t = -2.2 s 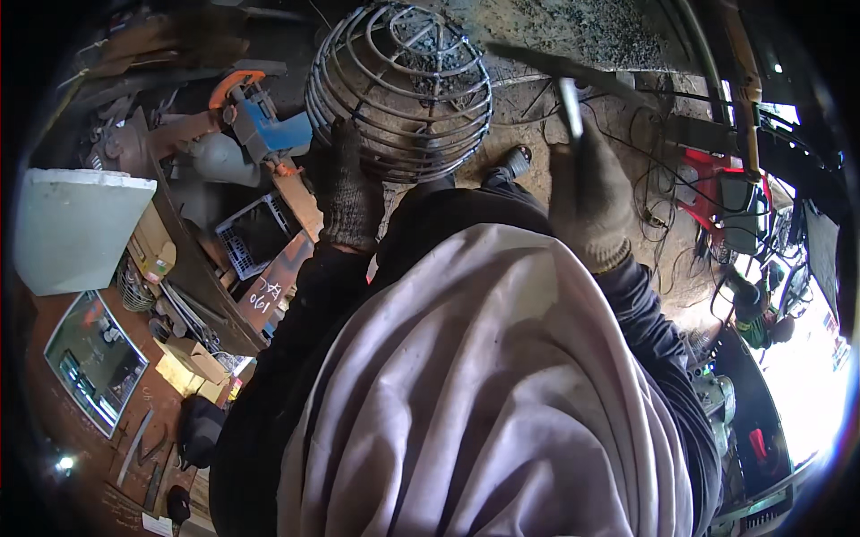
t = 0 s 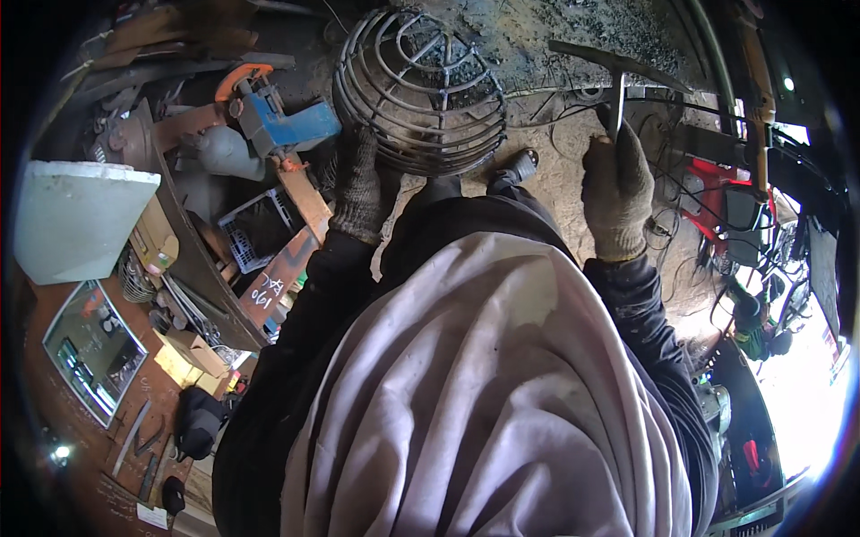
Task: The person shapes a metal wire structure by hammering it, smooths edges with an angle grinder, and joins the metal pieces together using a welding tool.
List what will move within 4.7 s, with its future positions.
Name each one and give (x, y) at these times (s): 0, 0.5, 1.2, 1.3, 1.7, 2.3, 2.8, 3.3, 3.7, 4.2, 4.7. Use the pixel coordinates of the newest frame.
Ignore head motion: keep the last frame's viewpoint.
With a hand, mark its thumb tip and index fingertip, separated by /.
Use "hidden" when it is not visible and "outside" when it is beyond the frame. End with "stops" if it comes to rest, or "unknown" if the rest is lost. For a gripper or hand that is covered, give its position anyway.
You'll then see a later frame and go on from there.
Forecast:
pointed metal chipping hammer: (619, 75) (632, 100) (636, 101) (648, 130) (569, 122) (572, 115) (580, 112) (562, 129) (580, 147) (617, 113) (587, 164)
left hand: (370, 136)/(378, 117) (358, 129)/(374, 111) (359, 128)/(378, 108) (367, 133)/(377, 110) (391, 148)/(379, 118) (402, 141)/(395, 115) (397, 137)/(398, 112) (388, 134)/(403, 116) (370, 128)/(402, 111) (397, 135)/(402, 111) (394, 137)/(395, 110)
right hand: (596, 144)/(598, 119) (604, 149)/(600, 129) (616, 149)/(624, 130) (620, 155)/(626, 133) (569, 175)/(563, 153) (559, 171)/(548, 149) (565, 169)/(552, 147) (575, 186)/(569, 168) (566, 189)/(566, 164) (594, 170)/(583, 146) (574, 190)/(564, 162)

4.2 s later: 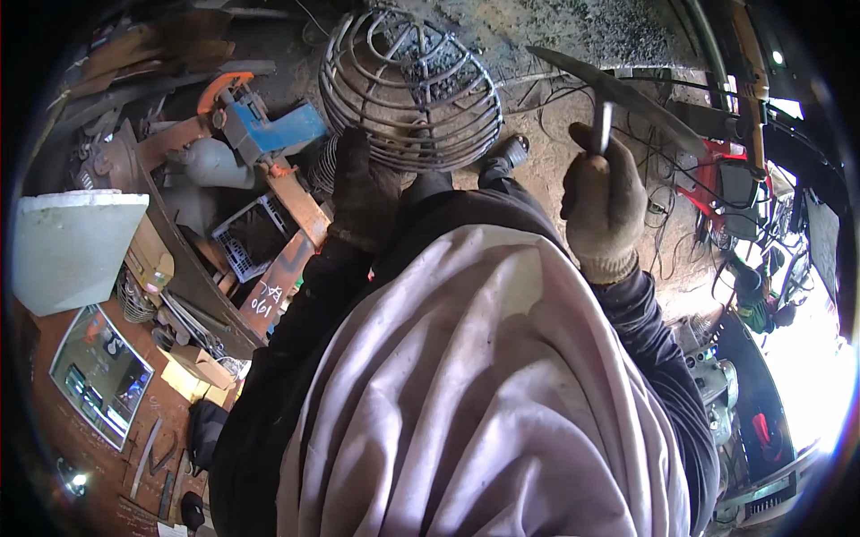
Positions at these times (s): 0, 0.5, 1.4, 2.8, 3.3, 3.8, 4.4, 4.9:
pointed metal chipping hammer: (606, 99) (579, 154) (572, 135) (575, 151) (556, 128) (577, 156) (578, 158) (562, 140)
left hand: (382, 139)/(386, 113) (379, 141)/(379, 113) (368, 132)/(388, 104) (363, 130)/(396, 105) (343, 129)/(389, 109) (349, 121)/(397, 100) (348, 120)/(398, 99) (349, 125)/(398, 107)
right hand: (586, 160)/(573, 136) (567, 182)/(555, 154) (563, 175)/(554, 157) (571, 182)/(565, 147) (555, 174)/(554, 148) (568, 184)/(563, 150) (573, 188)/(572, 152) (566, 178)/(565, 153)

